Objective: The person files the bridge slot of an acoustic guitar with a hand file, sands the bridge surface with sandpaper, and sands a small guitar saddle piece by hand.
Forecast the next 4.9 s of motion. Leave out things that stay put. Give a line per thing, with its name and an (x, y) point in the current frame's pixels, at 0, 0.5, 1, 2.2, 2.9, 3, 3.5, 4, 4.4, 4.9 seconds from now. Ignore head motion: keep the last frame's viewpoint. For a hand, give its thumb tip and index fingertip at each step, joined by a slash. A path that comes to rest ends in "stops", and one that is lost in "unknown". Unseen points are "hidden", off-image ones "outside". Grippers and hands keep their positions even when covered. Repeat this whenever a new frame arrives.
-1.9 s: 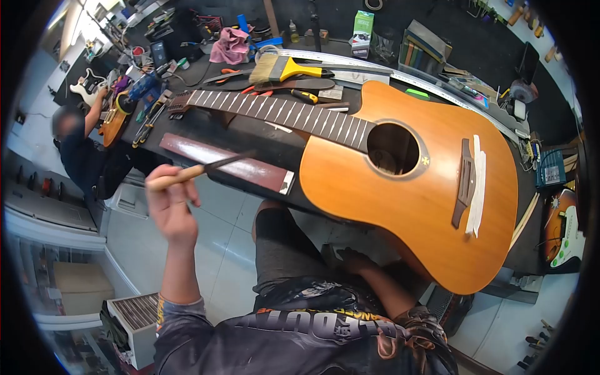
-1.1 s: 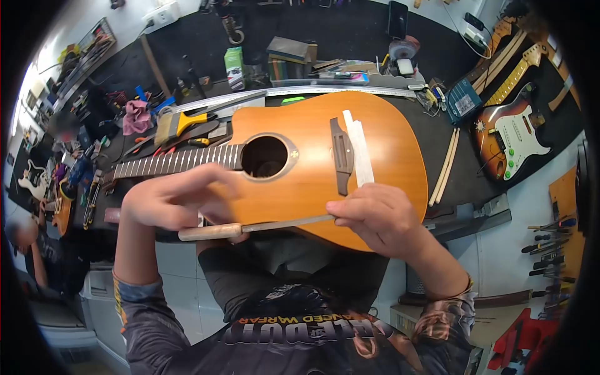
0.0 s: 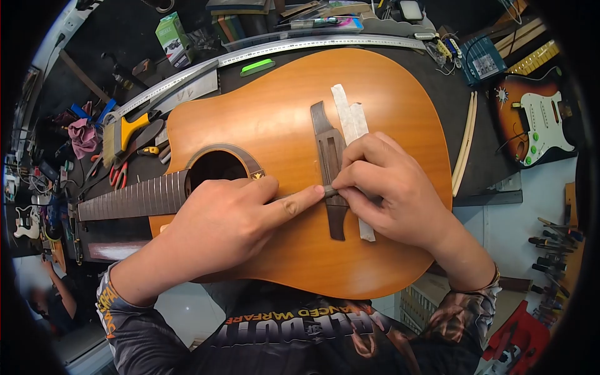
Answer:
metal hand file with wooden handle: (279, 199) (281, 195) (279, 172) (287, 196) (287, 196) (285, 200) (285, 198) (285, 193) (284, 187) (286, 182)
left hand: (269, 218)/(320, 188) (266, 214)/(320, 184) (279, 186)/(319, 162) (274, 219)/(322, 191) (274, 217)/(323, 190) (274, 218)/(322, 192) (274, 217)/(323, 190) (270, 211)/(321, 185) (272, 206)/(321, 182) (276, 198)/(325, 172)
right hand: (347, 191)/(349, 187) (348, 192)/(346, 186) (348, 169)/(348, 163) (339, 165)/(327, 159) (339, 164)/(326, 159) (338, 165)/(326, 159) (352, 160)/(326, 158) (352, 158)/(324, 153) (350, 155)/(322, 147) (347, 155)/(323, 145)

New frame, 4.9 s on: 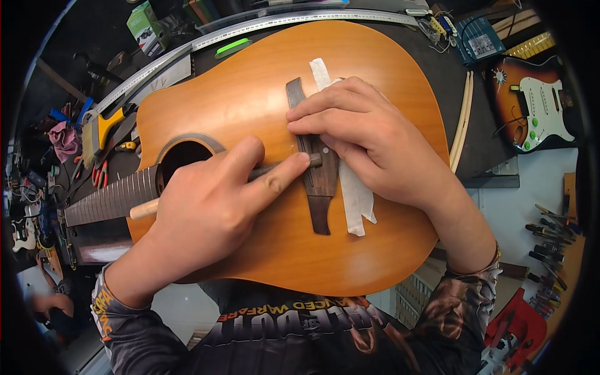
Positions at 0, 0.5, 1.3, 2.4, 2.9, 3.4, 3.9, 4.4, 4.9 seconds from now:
metal hand file with wooden handle: (260, 172) (252, 177) (309, 160) (312, 148) (309, 148) (310, 141) (268, 106) (267, 140) (304, 132)
left hand: (250, 190)/(303, 159) (242, 195)/(303, 161) (239, 195)/(298, 157) (240, 177)/(299, 143) (237, 181)/(291, 146) (237, 176)/(293, 137) (195, 156)/(248, 97) (231, 167)/(290, 130) (235, 168)/(288, 128)
right hand: (329, 138)/(300, 128) (322, 150)/(316, 144) (331, 140)/(305, 132) (337, 134)/(304, 119) (336, 133)/(310, 118) (342, 203)/(313, 176) (333, 144)/(304, 130) (351, 178)/(318, 147) (322, 205)/(304, 155)

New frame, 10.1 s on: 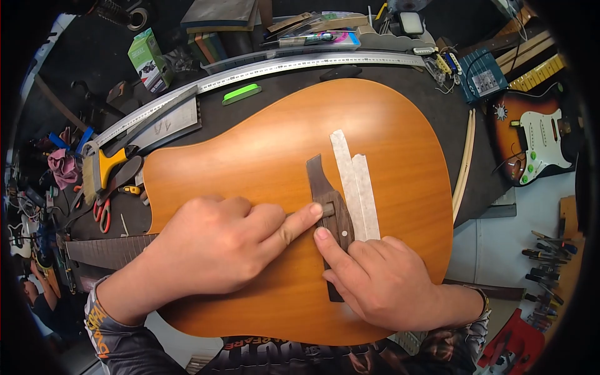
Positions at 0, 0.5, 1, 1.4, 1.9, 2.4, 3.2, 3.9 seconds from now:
metal hand file with wooden handle: (326, 209) (328, 210) (327, 208) (329, 208) (327, 209) (327, 208) (328, 217) (331, 225)
left hand: (262, 245)/(309, 207) (262, 247)/(310, 208) (260, 245)/(307, 208) (258, 241)/(308, 206) (260, 238)/(309, 207) (260, 241)/(309, 206) (261, 246)/(308, 215) (264, 253)/(310, 224)

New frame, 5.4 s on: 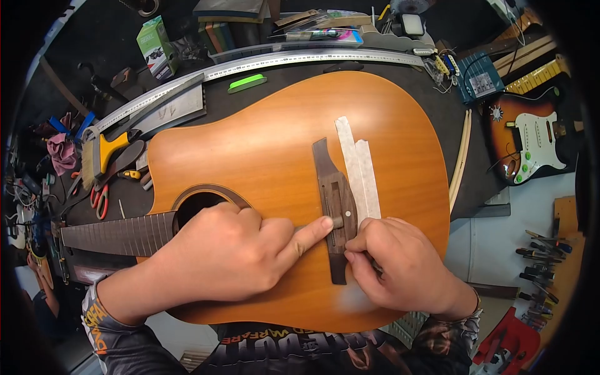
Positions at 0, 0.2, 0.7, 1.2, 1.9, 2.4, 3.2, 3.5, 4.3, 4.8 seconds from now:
metal hand file with wooden handle: (337, 222) (339, 227) (340, 236) (340, 234) (337, 221) (334, 208) (334, 213) (331, 206) (149, 170) (77, 137)
left hand: (264, 252)/(317, 219) (264, 255)/(317, 225) (266, 262)/(320, 233) (265, 262)/(320, 232) (264, 250)/(316, 220) (260, 242)/(312, 208) (265, 242)/(314, 209) (264, 239)/(312, 203) (123, 200)/(130, 161) (77, 168)/(69, 135)
right hand: (351, 255)/(364, 251) (349, 256)/(363, 250) (349, 255)/(364, 250) (348, 256)/(364, 249) (351, 256)/(362, 250) (353, 257)/(360, 251) (356, 258)/(358, 250) (355, 257)/(359, 249) (352, 256)/(357, 247) (343, 237)/(329, 196)

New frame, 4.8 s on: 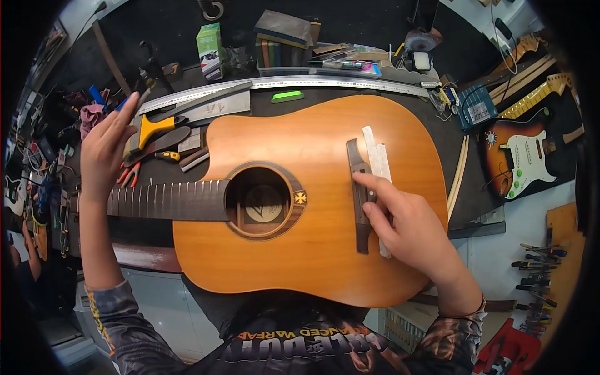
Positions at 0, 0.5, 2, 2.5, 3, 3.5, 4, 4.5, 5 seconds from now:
metal hand file with wooden handle: (141, 99) (164, 142) (162, 157) stops
left hand: (130, 128)/(137, 93) (157, 148)/(156, 141) (327, 232)/(361, 212) (334, 229)/(360, 203) (338, 219)/(356, 196) (338, 214)/(360, 197) (203, 259)/(195, 261) (138, 243)/(136, 232) (129, 257)/(136, 251)
right hand: (369, 209)/(360, 177) (361, 173)/(355, 167) (357, 183)/(350, 172) (366, 173)/(362, 165) (382, 198)/(372, 190) (390, 220)/(382, 211) (403, 223)/(395, 211) (392, 268)/(383, 259) (425, 275)/(420, 271)

